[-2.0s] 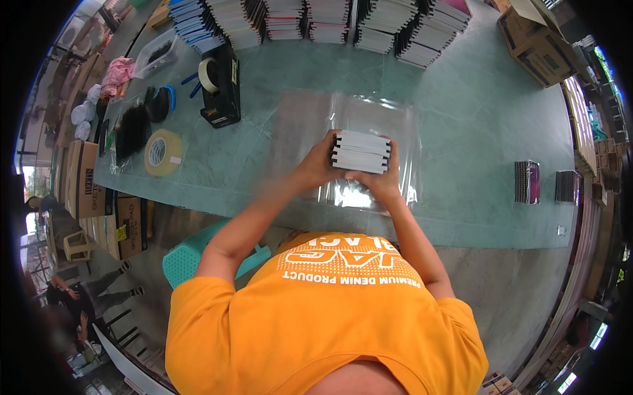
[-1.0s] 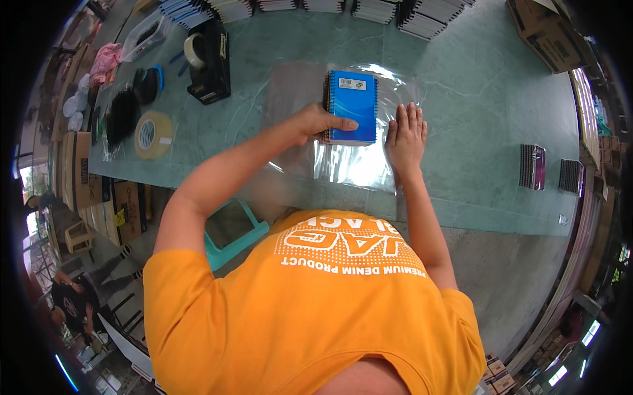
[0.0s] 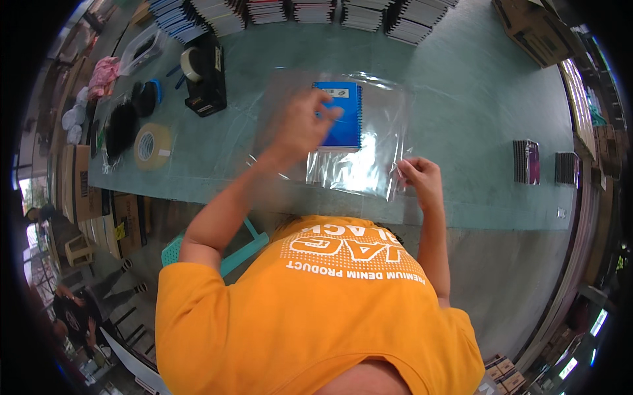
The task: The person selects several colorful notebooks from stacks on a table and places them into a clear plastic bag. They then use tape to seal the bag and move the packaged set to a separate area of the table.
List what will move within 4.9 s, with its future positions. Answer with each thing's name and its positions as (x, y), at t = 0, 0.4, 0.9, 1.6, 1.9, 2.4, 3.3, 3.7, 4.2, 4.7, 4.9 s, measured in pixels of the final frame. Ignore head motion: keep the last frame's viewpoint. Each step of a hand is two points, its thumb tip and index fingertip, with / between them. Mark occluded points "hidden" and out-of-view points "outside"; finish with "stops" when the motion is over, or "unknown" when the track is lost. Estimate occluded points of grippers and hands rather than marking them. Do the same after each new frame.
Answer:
clear plastic wrapping bag: (364, 142) (372, 130) (372, 130) (338, 116) (336, 108) (335, 105) (337, 107) (338, 106) (313, 117) (329, 123) (340, 123)
left hand: (343, 114)/(325, 103) (378, 151)/(371, 149) (380, 171)/(378, 164) (338, 94)/(335, 87) (349, 72)/(351, 59) (356, 89)/(362, 86) (340, 82)/(364, 75) (340, 88)/(344, 87) (287, 96)/(286, 93) (309, 121)/(305, 125) (336, 130)/(329, 131)
right hand: (400, 161)/(400, 166) (403, 146)/(398, 156) (381, 125)/(389, 136) (325, 134)/(335, 133) (323, 141)/(332, 129) (333, 145)/(329, 124) (330, 149)/(327, 128) (332, 146)/(326, 126) (331, 147)/(328, 123) (332, 144)/(330, 106) (333, 144)/(331, 106)

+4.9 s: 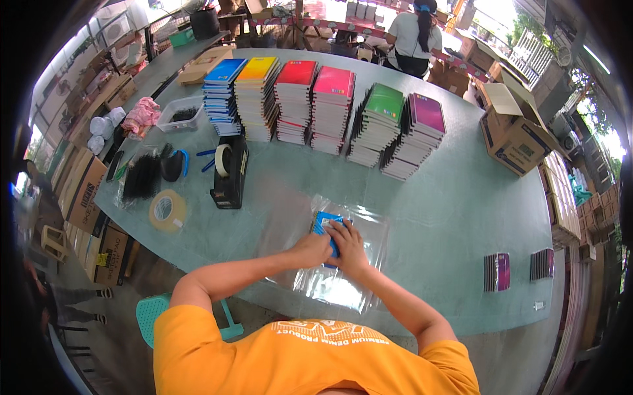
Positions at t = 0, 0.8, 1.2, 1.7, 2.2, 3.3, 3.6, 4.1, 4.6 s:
clear plastic wrapping bag: (330, 247) (328, 253) (328, 247) (328, 246) (328, 246) (333, 231) (336, 239) stops
left hand: (327, 249)/(321, 249) (329, 250)/(322, 245) (300, 234)/(299, 231) (217, 187)/(222, 189) (228, 195)/(230, 202) (317, 252)/(314, 207) (331, 260)/(331, 215) (329, 258)/(329, 245) (326, 233)/(323, 233)
right hand: (322, 260)/(326, 229) (337, 240)/(320, 225) (340, 249)/(335, 241) (333, 251)/(338, 237) (331, 250)/(343, 221) (341, 255)/(371, 227) (324, 258)/(350, 220) (384, 256)/(385, 252) (342, 261)/(339, 245)

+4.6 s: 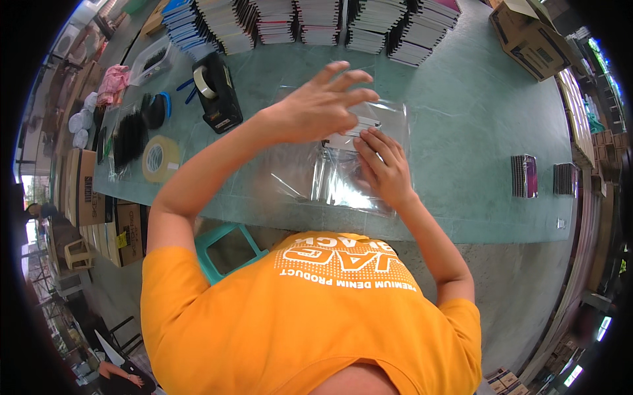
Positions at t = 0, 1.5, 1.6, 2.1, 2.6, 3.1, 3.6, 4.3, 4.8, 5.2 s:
left hand: (339, 128)/(337, 128) (329, 156)/(339, 137) (328, 156)/(339, 137) (214, 99)/(213, 107) (217, 127)/(217, 132) (350, 142)/(345, 155) (346, 185)/(339, 189) (213, 102)/(215, 108) (317, 143)/(320, 157) (347, 159)/(334, 168)
right hand: (363, 160)/(357, 141) (359, 161)/(353, 137) (358, 156)/(352, 131) (359, 146)/(348, 125) (360, 144)/(351, 118) (354, 149)/(352, 111) (352, 111)/(352, 73) (359, 131)/(352, 112) (356, 128)/(341, 110) (352, 131)/(343, 109)

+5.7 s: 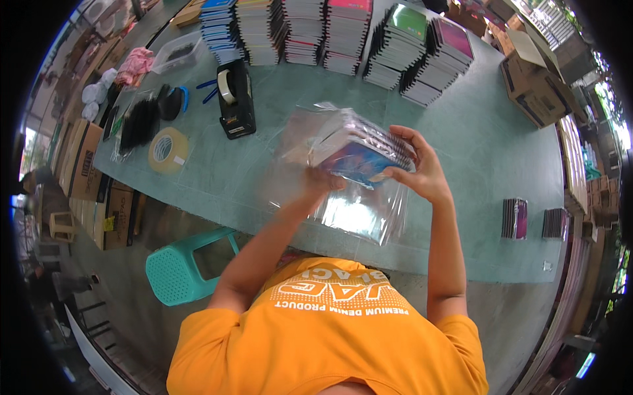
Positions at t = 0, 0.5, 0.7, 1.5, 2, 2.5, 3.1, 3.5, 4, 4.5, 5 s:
stack of spiral notebooks: (362, 151) (355, 154) (363, 153) (355, 157) (352, 162) (358, 164) (354, 168) (352, 160) (353, 153) (357, 160) (346, 153)
clear plastic wrapping bag: (358, 151) (355, 152) (363, 151) (355, 157) (352, 162) (358, 164) (354, 168) (352, 160) (353, 153) (357, 160) (346, 153)
left hand: (346, 180)/(343, 152) (333, 110)/(339, 124) (342, 173)/(345, 152) (326, 169)/(335, 168) (347, 158)/(350, 158) (322, 173)/(327, 173) (354, 159)/(356, 160) (344, 147)/(354, 133) (349, 161)/(352, 136) (344, 165)/(347, 157) (333, 174)/(340, 163)
right hand: (376, 172)/(386, 127) (397, 141)/(378, 133) (404, 182)/(412, 163) (363, 187)/(356, 163) (360, 184)/(357, 165) (371, 187)/(367, 168) (362, 187)/(357, 166) (359, 180)/(359, 170) (362, 161)/(374, 142) (363, 161)/(358, 147) (349, 166)/(343, 144)

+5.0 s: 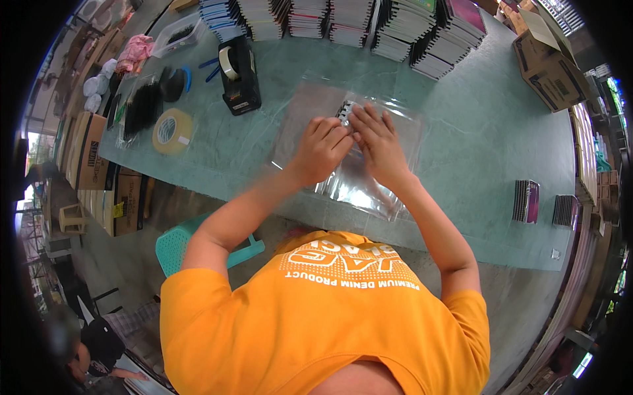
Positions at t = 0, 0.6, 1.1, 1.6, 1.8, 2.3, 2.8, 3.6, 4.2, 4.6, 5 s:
stack of spiral notebooks: (356, 126) (347, 127) (350, 128) (358, 125) (355, 124) (361, 129) (392, 185) (566, 216) (571, 210) stops
clear plastic wrapping bag: (356, 126) (347, 127) (350, 128) (358, 125) (355, 124) (361, 129) (392, 185) (566, 216) (571, 210) stops
wrapped notebook pack with purple cover: (526, 201) (526, 201) (526, 201) (526, 201) (526, 201) (526, 201) (526, 201) (526, 201) (526, 201) (529, 193) (583, 211)
left hand: (343, 148)/(351, 137) (227, 80)/(228, 85) (246, 110)/(245, 113) (353, 135)/(342, 144) (332, 143)/(325, 146) (221, 81)/(221, 90) (363, 203)/(366, 177) (488, 223)/(496, 207) (468, 215)/(473, 205) stops
right hand: (360, 140)/(354, 117) (365, 134)/(350, 116) (362, 131)/(351, 107) (362, 143)/(354, 106) (355, 134)/(356, 98) (370, 107)/(362, 111) (388, 182)/(406, 176) (558, 217)/(569, 210) (566, 207)/(579, 207) (505, 204)/(525, 184) (576, 213)/(591, 205)

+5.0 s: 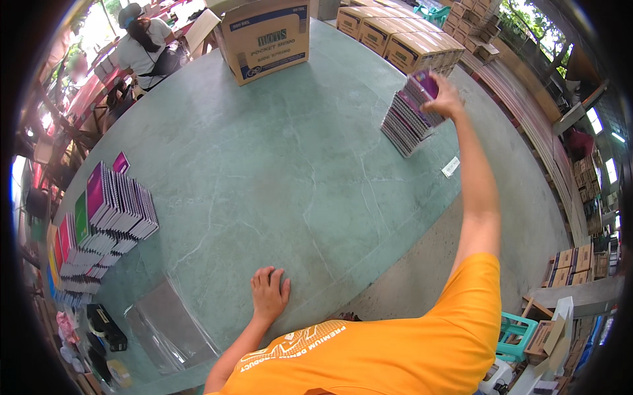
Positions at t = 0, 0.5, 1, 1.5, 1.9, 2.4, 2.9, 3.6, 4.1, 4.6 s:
wrapped notebook pack with purple cover: (423, 95) (421, 94) (405, 100) stops
blue spiral notebook: (47, 290) (47, 290) (47, 290) (75, 312) (85, 318) (107, 331) (101, 324) (93, 316) (97, 312) (98, 298)
blue spiral notebook: hidden hidden hidden (45, 302) (45, 293) (91, 318) (91, 326) (86, 310) (91, 307) (93, 294)
yellow spiral notebook: (50, 268) (50, 268) (50, 268) (50, 268) (50, 268) (53, 266) (62, 300) (106, 319) (110, 319) (112, 312)
yellow spiral notebook: hidden hidden hidden hidden hidden hidden (45, 289) (60, 302) (114, 318) (107, 291)
red spiral notebook: (55, 255) (55, 255) (55, 255) (55, 255) (55, 255) (55, 255) (55, 255) (55, 255) (49, 255) (122, 313)
left hand: (285, 283)/(279, 273) (291, 278)/(283, 267) (61, 288)/(50, 280) (82, 329)/(79, 325) (55, 293)/(50, 289) (63, 273)/(56, 265) (60, 305)/(58, 300) (62, 303)/(58, 297) (54, 265)/(51, 256) (69, 244)/(67, 234)
right hand: (421, 107)/(429, 72) (395, 86)/(397, 59) (235, 218)/(229, 197) (79, 310)/(84, 309) (76, 305)/(82, 309) (101, 311)/(102, 304) (96, 303)/(97, 304) (101, 296)/(99, 299) (112, 304)/(114, 301) (114, 292)/(117, 291)

